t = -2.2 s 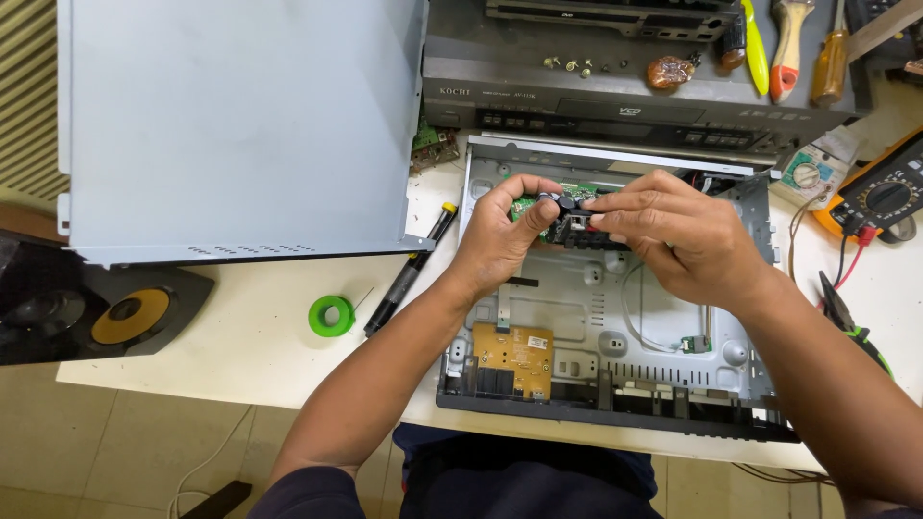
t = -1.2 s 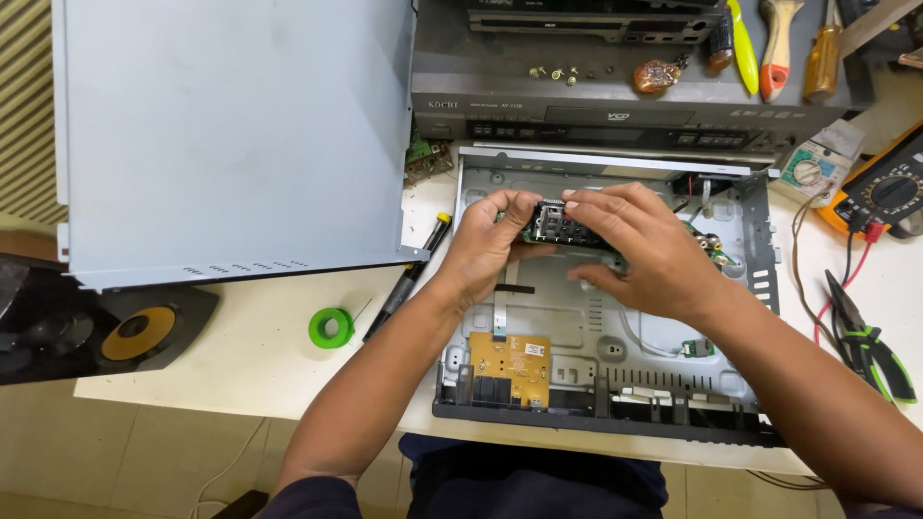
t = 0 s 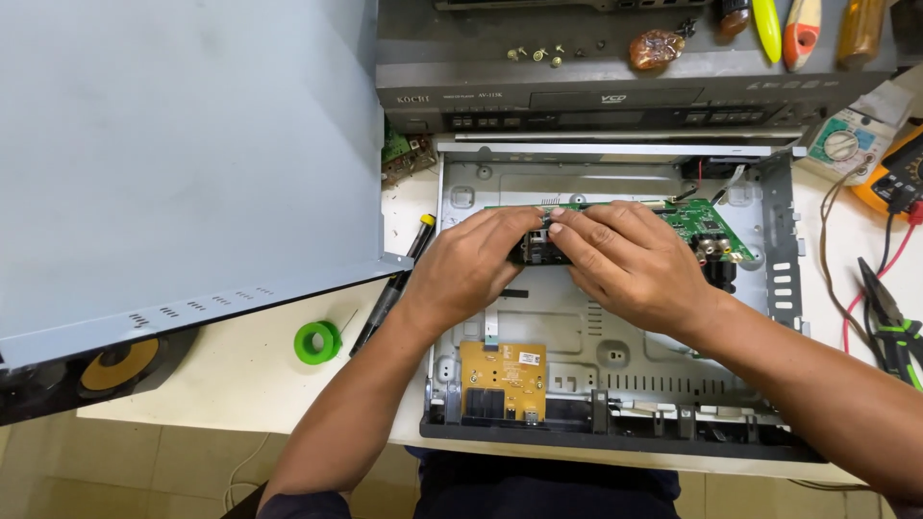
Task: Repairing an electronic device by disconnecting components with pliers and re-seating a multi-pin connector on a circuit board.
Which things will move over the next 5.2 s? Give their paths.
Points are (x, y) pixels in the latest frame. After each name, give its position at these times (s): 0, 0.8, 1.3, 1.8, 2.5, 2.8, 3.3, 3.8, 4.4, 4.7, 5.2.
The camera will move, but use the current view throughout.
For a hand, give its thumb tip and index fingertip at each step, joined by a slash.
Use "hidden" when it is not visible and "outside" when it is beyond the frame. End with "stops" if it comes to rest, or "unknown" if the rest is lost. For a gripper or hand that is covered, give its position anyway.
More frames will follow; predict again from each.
green circuit board with black multi-pin connector: (548, 231) (544, 237) (548, 240) (551, 239) (562, 235) (563, 235) (577, 227) stops
left hand: (514, 244)/(545, 211) (533, 257)/(535, 227) (536, 262)/(536, 230) (536, 256)/(541, 222) (542, 256)/(550, 220) (544, 257)/(552, 225) (538, 250)/(553, 231) (535, 243)/(555, 229) (540, 258)/(556, 224) stops
right hand: (566, 252)/(552, 231) (560, 256)/(546, 229) (560, 259)/(555, 233) (569, 254)/(557, 230) (580, 254)/(575, 219) (589, 255)/(578, 223) (611, 242)/(596, 238) stops

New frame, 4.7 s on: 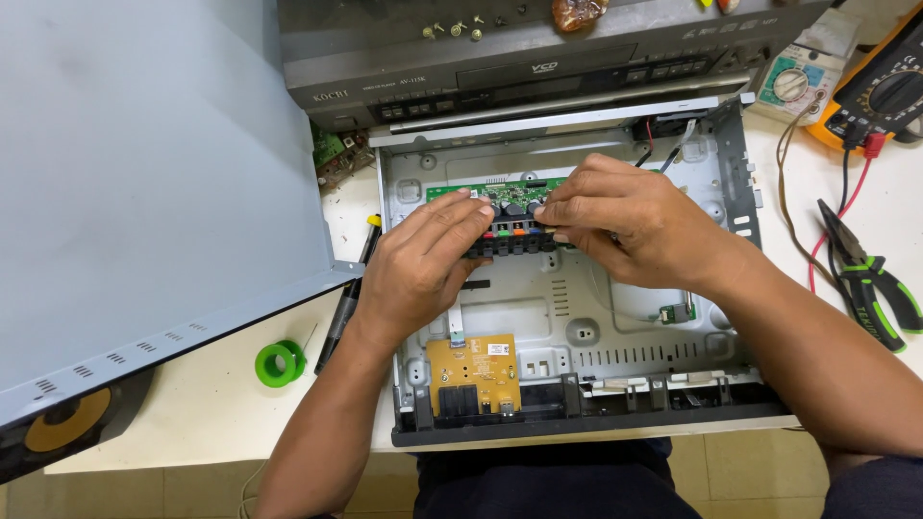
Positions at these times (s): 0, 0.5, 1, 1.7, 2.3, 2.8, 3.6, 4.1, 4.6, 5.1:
green circuit board with black multi-pin connector: (521, 208) (520, 211) (520, 211) (519, 215) (515, 218) (514, 218) (508, 223) stops
left hand: (490, 250)/(495, 214) (492, 252)/(493, 211) (492, 253)/(491, 213) (493, 250)/(489, 215) (486, 248)/(489, 209) (483, 247)/(480, 204) (490, 257)/(474, 201) (492, 259)/(477, 205) (489, 255)/(477, 209) (489, 250)/(475, 214)
right hand: (552, 225)/(543, 228) (553, 221)/(541, 224) (549, 222)/(535, 222) (548, 226)/(540, 226) (540, 226)/(530, 227) (541, 230)/(529, 224) stops

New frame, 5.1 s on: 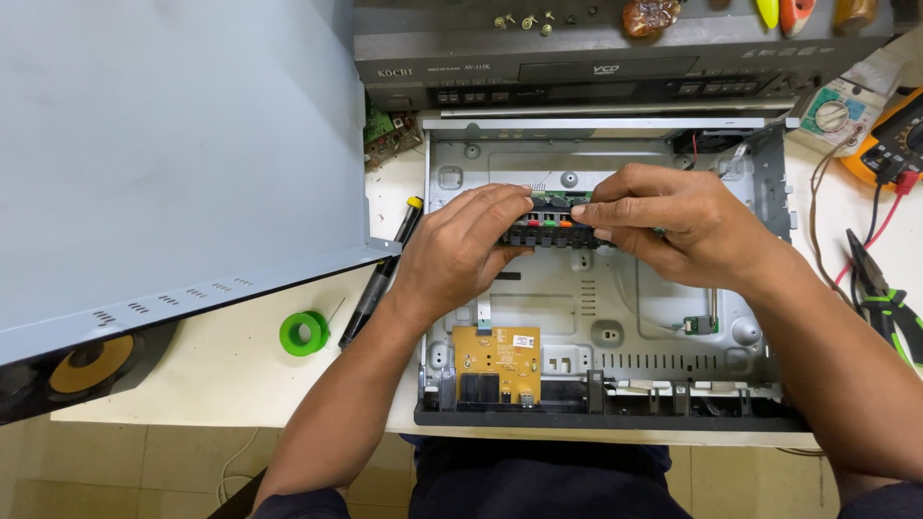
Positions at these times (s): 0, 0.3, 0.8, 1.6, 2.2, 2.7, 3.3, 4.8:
green circuit board with black multi-pin connector: (558, 215) (558, 213) (554, 215) (553, 216) (550, 218) (552, 221) (552, 220) (584, 231)
left hand: (531, 240)/(527, 201) (533, 243)/(526, 202) (532, 245)/(521, 207) (532, 244)/(522, 206) (530, 242)/(519, 202) (532, 241)/(525, 205) (533, 237)/(527, 201) (542, 243)/(527, 164)
right hand: (600, 230)/(576, 213) (601, 229)/(573, 210) (605, 223)/(569, 210) (601, 232)/(568, 213) (585, 272)/(569, 214) (582, 232)/(579, 219) (585, 222)/(578, 210) (617, 238)/(602, 175)

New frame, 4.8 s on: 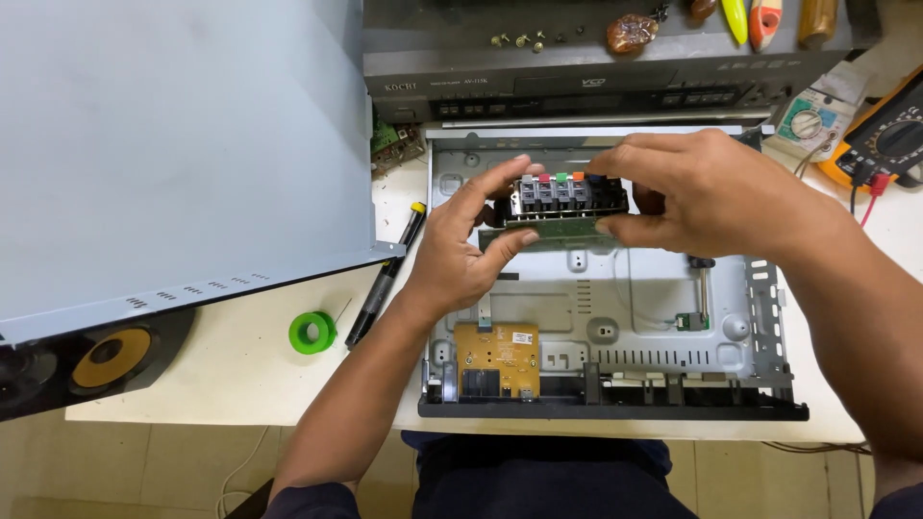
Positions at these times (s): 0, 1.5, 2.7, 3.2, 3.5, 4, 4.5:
green circuit board with black multi-pin connector: (577, 223) (598, 257) (595, 257) (592, 256) (594, 256) (589, 255) (572, 255)
left hand: (538, 234)/(523, 161) (507, 224)/(512, 182) (505, 225)/(527, 194) (508, 225)/(528, 194) (508, 222)/(530, 191) (513, 225)/(527, 184) (528, 237)/(526, 197)
right hand: (608, 231)/(592, 173) (588, 229)/(566, 194) (587, 233)/(568, 203) (585, 232)/(562, 191) (584, 225)/(566, 201) (578, 226)/(556, 193) (580, 240)/(562, 200)

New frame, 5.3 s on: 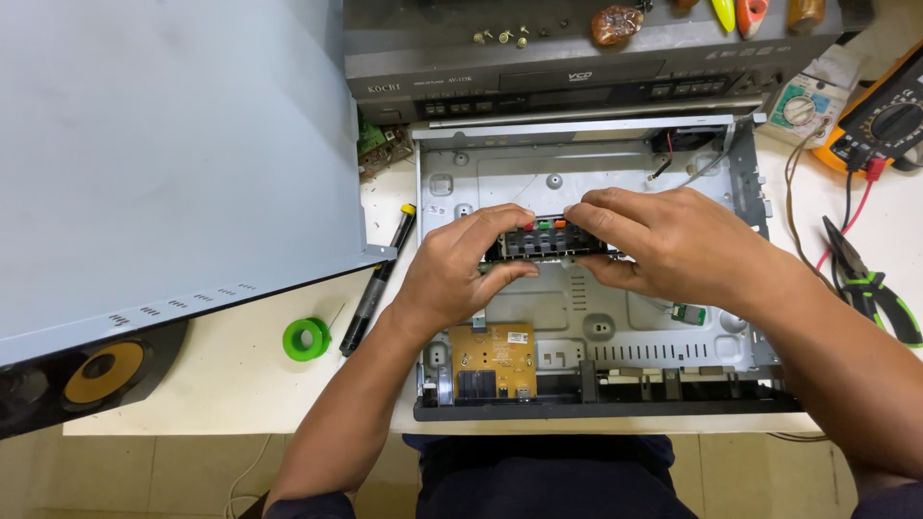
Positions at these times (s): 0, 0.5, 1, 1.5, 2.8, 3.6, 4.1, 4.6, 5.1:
green circuit board with black multi-pin connector: (560, 248) (561, 272) (557, 244) (556, 236) stops
left hand: (538, 267)/(533, 215) (537, 293)/(548, 247) (533, 258)/(543, 219) (531, 254)/(546, 222) (533, 263)/(544, 217) (539, 272)/(543, 211) (540, 271)/(528, 206) stops
right hand: (586, 251)/(570, 216) (588, 282)/(575, 244) (580, 246)/(570, 220) (582, 254)/(571, 230) (584, 257)/(577, 235) (589, 256)/(579, 236) (581, 249)/(578, 211) (579, 248)/(581, 210) (589, 235)/(578, 202)

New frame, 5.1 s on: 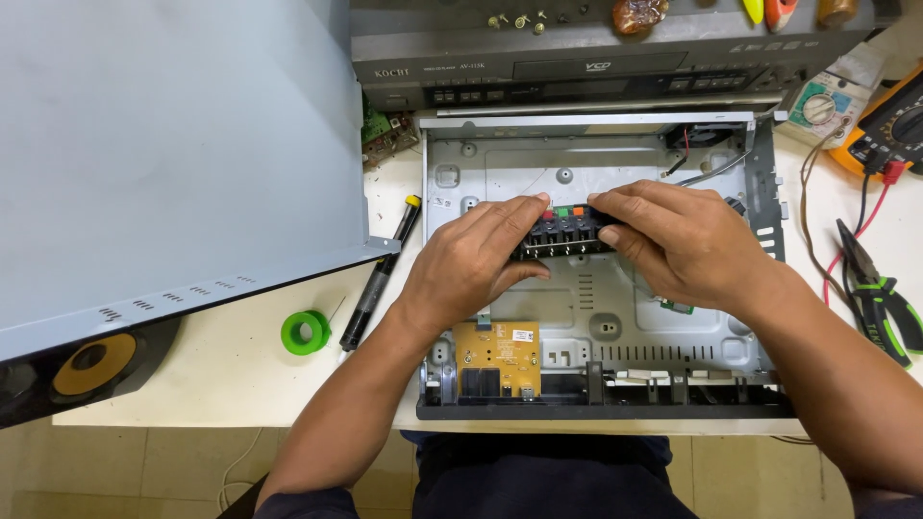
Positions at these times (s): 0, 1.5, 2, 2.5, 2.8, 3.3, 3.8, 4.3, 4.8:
green circuit board with black multi-pin connector: (574, 232) (658, 222) (669, 219) (665, 219) (668, 218) (669, 218) (573, 226) stops
left hand: (552, 273)/(542, 200) (543, 250)/(541, 219) (543, 251)/(542, 220) (544, 252)/(543, 218) (545, 253)/(544, 220) (548, 254)/(544, 220) stops
right hand: (604, 233)/(593, 199) (535, 255)/(533, 250) (541, 261)/(540, 250) (553, 252)/(548, 256) (556, 252)/(553, 254) (565, 255)/(563, 258) (587, 254)/(589, 248) (595, 261)/(597, 247) (598, 248)/(595, 249)

